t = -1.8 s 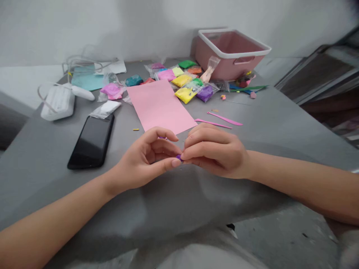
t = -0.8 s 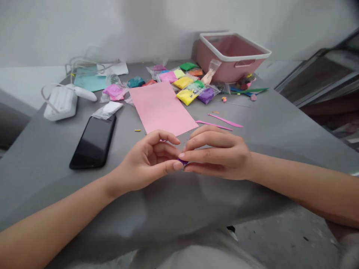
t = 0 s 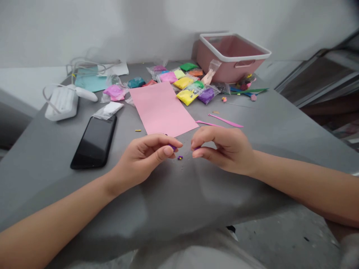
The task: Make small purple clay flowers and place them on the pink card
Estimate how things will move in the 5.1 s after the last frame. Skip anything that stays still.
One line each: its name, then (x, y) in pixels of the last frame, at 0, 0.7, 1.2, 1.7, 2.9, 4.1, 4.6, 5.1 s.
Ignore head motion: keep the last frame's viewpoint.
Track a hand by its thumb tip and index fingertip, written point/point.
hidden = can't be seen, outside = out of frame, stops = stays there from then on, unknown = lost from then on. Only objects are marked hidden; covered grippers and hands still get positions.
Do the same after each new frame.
purple clay lump: (173, 148) (168, 143) (169, 145) (169, 144) (182, 162) (180, 155) (179, 152) (177, 150)
left hand: (177, 148)/(181, 148) (172, 144)/(176, 142) (178, 152)/(173, 138) (178, 149)/(172, 138) (180, 167)/(183, 145) (184, 159)/(178, 143) (184, 162)/(176, 145) (183, 156)/(180, 150)
right hand: (193, 157)/(196, 153) (188, 158)/(185, 156) (188, 158)/(186, 156) (191, 162)/(187, 162) (190, 165)/(184, 164) (189, 159)/(184, 158) (188, 162)/(183, 161) (192, 150)/(192, 151)

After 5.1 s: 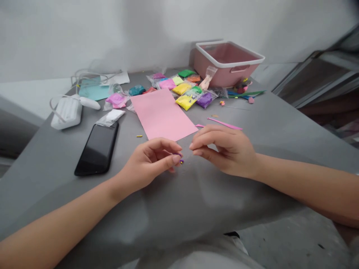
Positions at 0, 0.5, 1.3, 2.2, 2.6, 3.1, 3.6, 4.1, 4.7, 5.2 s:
purple clay lump: (177, 154) (175, 152) hidden (173, 153) (182, 164) (186, 170) (185, 168) (186, 169) (186, 170) (183, 163)
left hand: (184, 159)/(181, 154) (180, 159)/(180, 141) (170, 146)/(175, 150) (179, 160)/(177, 151) (185, 170)/(183, 162) (187, 169)/(193, 168) (190, 172)/(197, 173) (189, 172)/(195, 172) (190, 173)/(194, 172) (187, 167)/(189, 165)
right hand: (192, 154)/(191, 155) (191, 148)/(195, 147) (188, 156)/(191, 155) (193, 166)/(190, 165) (193, 166)/(184, 167) (194, 170)/(185, 171) (193, 171)/(189, 172) (193, 171)/(186, 170) (193, 172)/(188, 174) (209, 141)/(207, 151)

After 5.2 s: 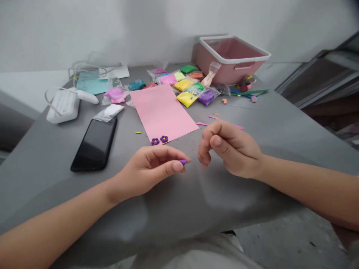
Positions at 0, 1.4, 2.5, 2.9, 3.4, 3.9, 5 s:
purple clay lump: (183, 162) (160, 136) (163, 143) (164, 145) (163, 143) (163, 143) (160, 142)
left hand: (187, 166)/(189, 164) (164, 134)/(169, 142) (171, 140)/(170, 145) (175, 146)/(178, 150) (173, 144)/(177, 148) (173, 145)/(178, 149) (170, 143)/(175, 146)
right hand: (211, 140)/(208, 150) (200, 144)/(206, 154) (191, 165)/(189, 163) (192, 169)/(191, 166) (189, 168)/(186, 165) (193, 162)/(183, 158) (191, 158)/(189, 160)

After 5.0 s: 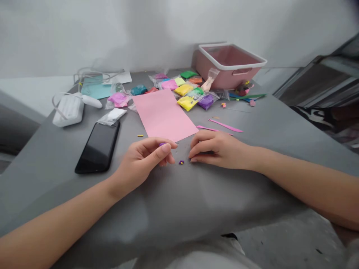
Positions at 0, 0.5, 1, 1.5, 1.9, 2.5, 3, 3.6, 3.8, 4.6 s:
purple clay lump: (162, 145) (163, 145) (160, 142) (169, 153) (169, 153) (169, 154) (166, 154) (166, 154) (166, 153) (166, 150)
left hand: (172, 146)/(176, 148) (172, 146)/(177, 149) (168, 142)/(173, 148) (175, 155)/(175, 161) (175, 155)/(174, 162) (176, 155)/(174, 163) (171, 154)/(172, 162) (170, 155)/(172, 163) (170, 155)/(171, 162) (171, 151)/(176, 156)
right hand: (191, 161)/(190, 162) (188, 167)/(183, 163) (186, 166)/(187, 163) (185, 165)/(186, 163) (186, 168)/(186, 163) (184, 164)/(185, 161) (184, 166)/(184, 162) (187, 162)/(180, 163) (183, 169)/(182, 162) (188, 149)/(185, 150)

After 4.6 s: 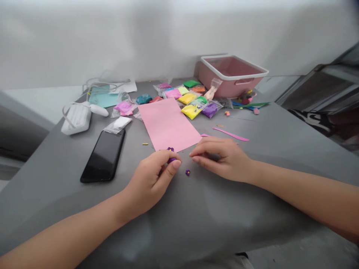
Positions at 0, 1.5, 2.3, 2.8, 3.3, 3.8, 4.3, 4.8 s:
purple clay lump: (172, 160) (189, 167) (189, 168) (189, 170) (183, 162) (178, 159) (175, 159) (173, 158)
left hand: (177, 161)/(182, 166) (192, 170)/(185, 151) (190, 171)/(186, 151) (192, 173)/(186, 150) (186, 163)/(184, 149) (181, 159)/(180, 157) (181, 158)/(176, 155) (177, 151)/(178, 155)
right hand: (194, 158)/(191, 160) (196, 171)/(191, 167) (199, 170)/(190, 168) (200, 169)/(193, 171) (209, 147)/(202, 159) (198, 156)/(193, 161) (195, 164)/(198, 165) (197, 177)/(195, 174)

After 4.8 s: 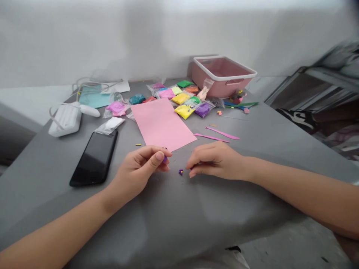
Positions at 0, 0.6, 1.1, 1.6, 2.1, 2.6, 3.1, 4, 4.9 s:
purple clay lump: (165, 159) (170, 168) (170, 166) stops
left hand: (169, 152)/(170, 156) (175, 171)/(178, 167) (174, 167)/(176, 172) stops
right hand: (189, 177)/(188, 174) (188, 176)/(185, 174) (195, 173)/(187, 170) (193, 171)/(189, 173) (190, 173)/(186, 174) (186, 172)/(185, 173) (191, 169)/(186, 167) (187, 175)/(184, 175) (187, 171)/(184, 172)

